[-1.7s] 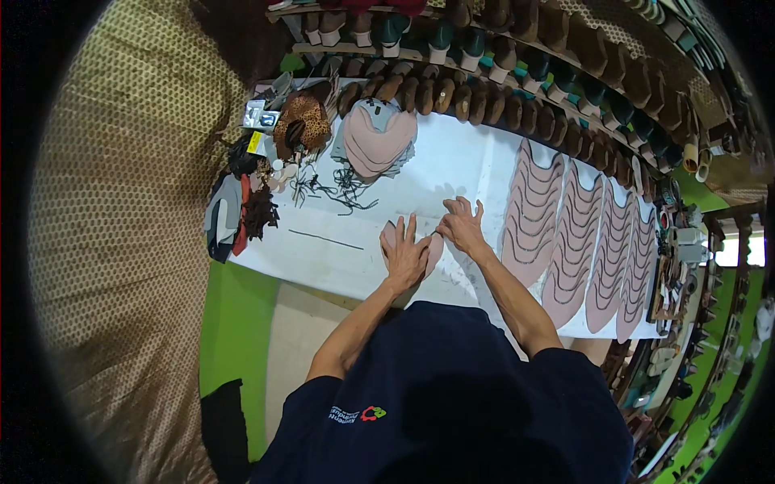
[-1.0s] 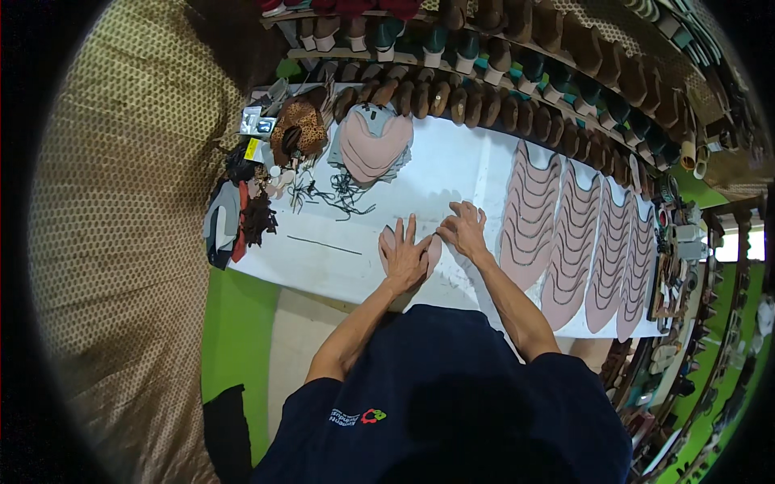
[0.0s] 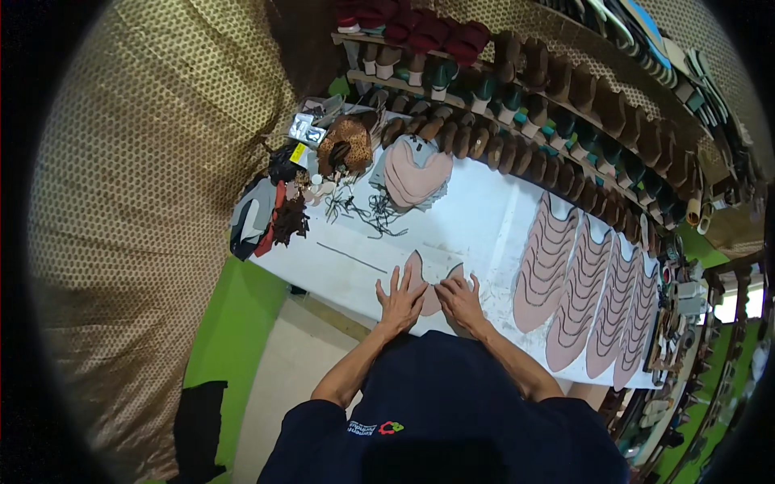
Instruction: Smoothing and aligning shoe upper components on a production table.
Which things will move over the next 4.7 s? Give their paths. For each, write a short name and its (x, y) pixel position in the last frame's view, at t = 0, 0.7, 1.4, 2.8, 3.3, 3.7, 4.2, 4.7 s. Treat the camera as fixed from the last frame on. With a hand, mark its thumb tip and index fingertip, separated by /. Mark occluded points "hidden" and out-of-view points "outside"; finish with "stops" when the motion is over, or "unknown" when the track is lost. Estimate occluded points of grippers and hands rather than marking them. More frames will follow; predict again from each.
pink shoe upper with black trim: (430, 299) (430, 299) (444, 309) (520, 326) (519, 328) (519, 327) stops
left hand: (423, 299)/(426, 282) (410, 286)/(397, 267) (424, 290)/(418, 288) (505, 302)/(503, 297) (500, 307)/(489, 305) (497, 306)/(489, 306) (501, 312)/(506, 297) (508, 324)/(505, 298)
right hand: (441, 300)/(437, 286) (454, 296)/(472, 281) (476, 306)/(479, 308) (543, 323)/(544, 322) (541, 324)/(542, 324) (541, 321)/(542, 321) (535, 323)/(543, 315) (525, 330)/(536, 313)

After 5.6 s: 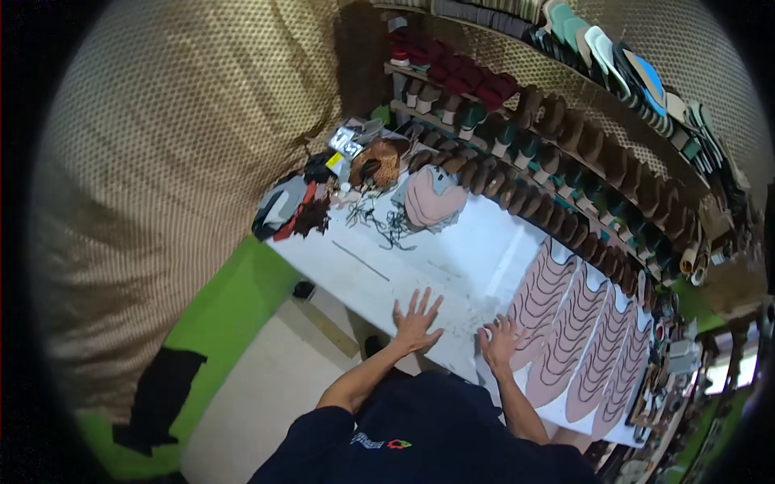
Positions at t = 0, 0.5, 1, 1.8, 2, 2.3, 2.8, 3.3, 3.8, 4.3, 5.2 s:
pink shoe upper: (432, 204) (432, 204) (427, 206) (456, 141) (470, 139) (442, 265) (415, 284) stops
thin black trim strip: (361, 260) (361, 260) (361, 260) (361, 260) (361, 260) (361, 260) (361, 260) (368, 268) (417, 298) (422, 296) (423, 305)
left hand: (443, 331)/(442, 297) (385, 279)/(389, 244) (395, 265)/(396, 234) (424, 233)/(425, 220) (414, 225)/(417, 204) (350, 248)/(347, 224) (329, 254)/(333, 245) (336, 250)/(338, 249) (391, 267)/(392, 265) (398, 271)/(411, 268) (405, 271)/(413, 267)
right hand: (480, 332)/(485, 328) (430, 272)/(434, 269) (427, 224)/(431, 225) (466, 146)/(472, 143) (475, 162)/(478, 155) (439, 284)/(441, 280) (403, 302)/(407, 300) (394, 287)/(398, 286) (439, 330)/(442, 330) (442, 316)/(448, 313) (413, 282)/(416, 282)

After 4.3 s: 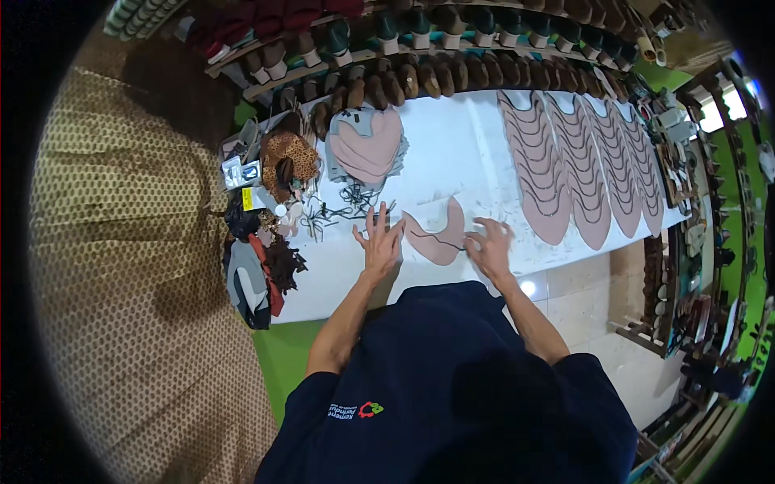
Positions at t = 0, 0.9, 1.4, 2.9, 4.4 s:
right hand: (470, 240)/(472, 232) (418, 233)/(421, 231) (411, 218)/(414, 217) (420, 225)/(425, 218) (422, 228)/(427, 229)

